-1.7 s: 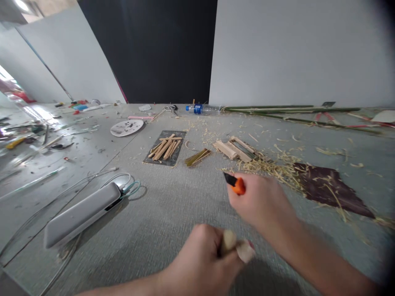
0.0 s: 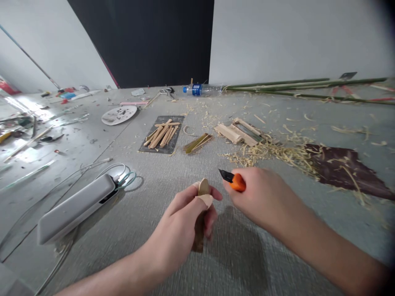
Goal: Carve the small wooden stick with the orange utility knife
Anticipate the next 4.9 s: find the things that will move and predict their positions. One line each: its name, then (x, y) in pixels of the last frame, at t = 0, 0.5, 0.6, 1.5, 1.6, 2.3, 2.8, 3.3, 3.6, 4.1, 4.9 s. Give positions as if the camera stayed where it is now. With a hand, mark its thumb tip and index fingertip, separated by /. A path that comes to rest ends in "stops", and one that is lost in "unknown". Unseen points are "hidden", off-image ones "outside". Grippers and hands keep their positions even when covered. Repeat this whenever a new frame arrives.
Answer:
small flat wooden stick: (200, 217) (197, 217) (197, 216) (206, 202) (205, 201) (204, 193) (207, 192) (204, 194) (206, 193) (203, 198) (202, 199)
orange utility knife: (238, 183) (237, 183) (236, 184) (241, 179) (241, 179) (239, 189) (236, 193) (235, 194) (235, 195) (233, 196) (230, 197)
left hand: (210, 198)/(219, 199) (206, 197)/(213, 195) (203, 194)/(212, 196) (220, 190)/(213, 187) (222, 191)/(212, 187) (221, 190)/(211, 182) (221, 192)/(213, 184) (223, 192)/(212, 208) (222, 192)/(211, 211) (227, 198)/(213, 211) (227, 198)/(203, 214)
right hand: (228, 184)/(243, 194) (226, 182)/(242, 195) (226, 183)/(241, 196) (228, 178)/(242, 191) (228, 178)/(243, 191) (226, 188)/(238, 198) (228, 194)/(234, 201) (223, 189)/(233, 201) (221, 188)/(233, 202) (221, 192)/(232, 201) (225, 195)/(230, 203)

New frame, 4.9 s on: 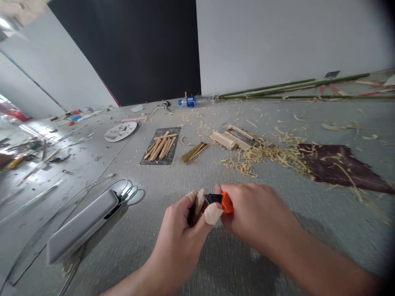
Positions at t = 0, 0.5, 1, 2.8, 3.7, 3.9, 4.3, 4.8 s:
small flat wooden stick: (197, 207) (197, 207) (198, 207) (191, 219) (196, 208) (195, 205) (193, 201) (194, 206)
orange utility knife: (226, 203) (226, 206) (225, 205) (230, 192) (242, 180) (264, 188) (279, 183) (285, 173)
left hand: (219, 204)/(200, 222) (220, 209)/(205, 222) (218, 208)/(196, 226) (204, 212)/(220, 207) (216, 202)/(224, 214) (221, 204)/(220, 215) (213, 192)/(216, 214) (198, 191)/(209, 207)
right hand: (222, 201)/(228, 209) (222, 208)/(225, 213) (225, 210)/(223, 209) (221, 195)/(231, 202) (240, 183)/(248, 194) (255, 186)/(271, 204) (269, 181)/(270, 187) (272, 171)/(270, 175)

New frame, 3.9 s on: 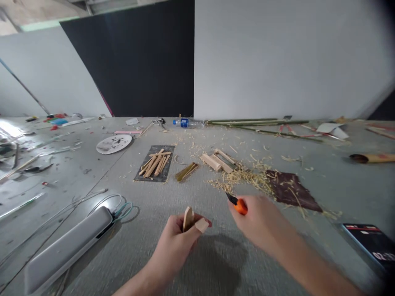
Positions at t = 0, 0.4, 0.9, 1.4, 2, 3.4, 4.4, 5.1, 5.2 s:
small flat wooden stick: (188, 221) (186, 217) (187, 222) (186, 225) (173, 283) (174, 282) (172, 289) (170, 292) (170, 292)
orange utility knife: (241, 206) (251, 202) (254, 194) (244, 196) (224, 209) outside (218, 294) outside outside
left hand: (209, 220)/(208, 229) (204, 210)/(205, 228) (191, 209)/(199, 222) (186, 205)/(197, 210) (172, 287)/(181, 274) (177, 278)/(180, 281) (176, 283)/(181, 281) (176, 285)/(180, 285) (176, 285)/(180, 285)
right hand: (235, 205)/(245, 219) (244, 201)/(245, 206) (246, 193)/(245, 195) (239, 199)/(240, 186) (218, 216)/(217, 198) outside/(194, 270) outside/(197, 270) outside/(194, 277) outside/(195, 276)

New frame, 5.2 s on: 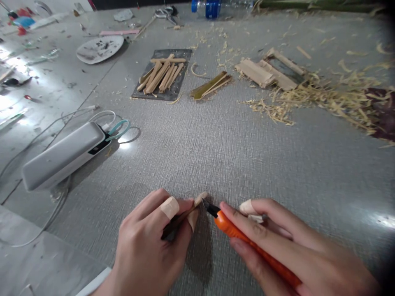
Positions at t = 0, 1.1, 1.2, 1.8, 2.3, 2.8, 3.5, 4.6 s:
small flat wooden stick: (183, 216) (182, 216) (181, 216) (182, 217) (183, 215) (185, 215) (191, 230) (255, 134)
orange utility knife: (250, 244) (246, 243) (244, 242) (242, 241) (244, 238) (236, 230) outside (379, 98)
left hand: (191, 211)/(196, 212) (189, 214)/(193, 214) (189, 213)/(193, 213) (190, 213)/(194, 215) (191, 211)/(195, 217) (190, 213)/(193, 219) (211, 195)/(205, 191) unknown
right hand: (238, 241)/(218, 209) (234, 244)/(212, 209) (233, 242)/(213, 206) (233, 242)/(215, 204) (234, 241)/(216, 204) (239, 234)/(224, 200) (376, 183)/(315, 158) (328, 86)/(365, 116)

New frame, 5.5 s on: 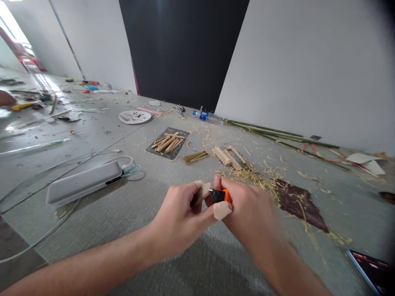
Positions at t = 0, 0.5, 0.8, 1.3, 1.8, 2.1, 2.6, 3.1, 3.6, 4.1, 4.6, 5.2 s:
orange utility knife: (226, 197) (231, 188) (227, 194) (227, 197) (229, 194) (227, 196) (224, 198) (221, 192) (225, 194) (223, 197) (232, 189) (222, 196)
left hand: (226, 210)/(195, 210) (222, 195)/(205, 213) (222, 205)/(206, 212) (222, 206)/(209, 211) (228, 204)/(213, 211) (233, 212)/(208, 210) (230, 217)/(196, 213) (230, 204)/(199, 217) (235, 209)/(200, 217) (234, 215)/(197, 214) (234, 208)/(198, 221) (234, 212)/(196, 215)
right hand: (214, 183)/(224, 201) (225, 180)/(229, 193) (220, 182)/(225, 196) (216, 181)/(226, 198) (218, 180)/(228, 196) (216, 181)/(226, 196) (215, 183)/(224, 199) (219, 184)/(219, 194) (217, 183)/(223, 195) (213, 185)/(222, 201) (228, 186)/(225, 184) (213, 184)/(223, 201)

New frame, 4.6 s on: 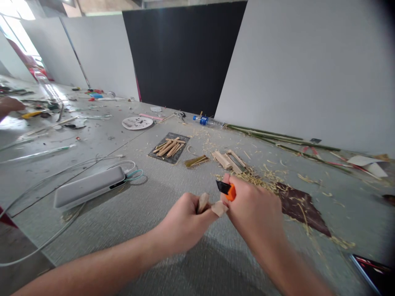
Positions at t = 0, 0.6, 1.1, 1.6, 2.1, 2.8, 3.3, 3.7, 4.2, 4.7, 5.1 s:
orange utility knife: (231, 192) (220, 199) (222, 203) (225, 195) (222, 201) (225, 195) (221, 199) (222, 200) (221, 196) (227, 192) (223, 199)
left hand: (231, 210)/(197, 223) (231, 214)/(195, 217) (229, 219)/(194, 220) (230, 207)/(197, 217) (230, 219)/(196, 218) (226, 201)/(201, 221) (227, 209)/(198, 215) (226, 211)/(199, 215) (224, 202)/(195, 209) (230, 207)/(198, 219) (230, 211)/(197, 215)
right hand: (227, 189)/(224, 187) (212, 187)/(221, 204) (211, 187)/(222, 207) (216, 183)/(224, 201) (210, 190)/(223, 208) (220, 182)/(225, 198) (211, 190)/(221, 206) (213, 191)/(222, 206) (216, 186)/(218, 202) (223, 183)/(227, 196) (211, 186)/(221, 204)

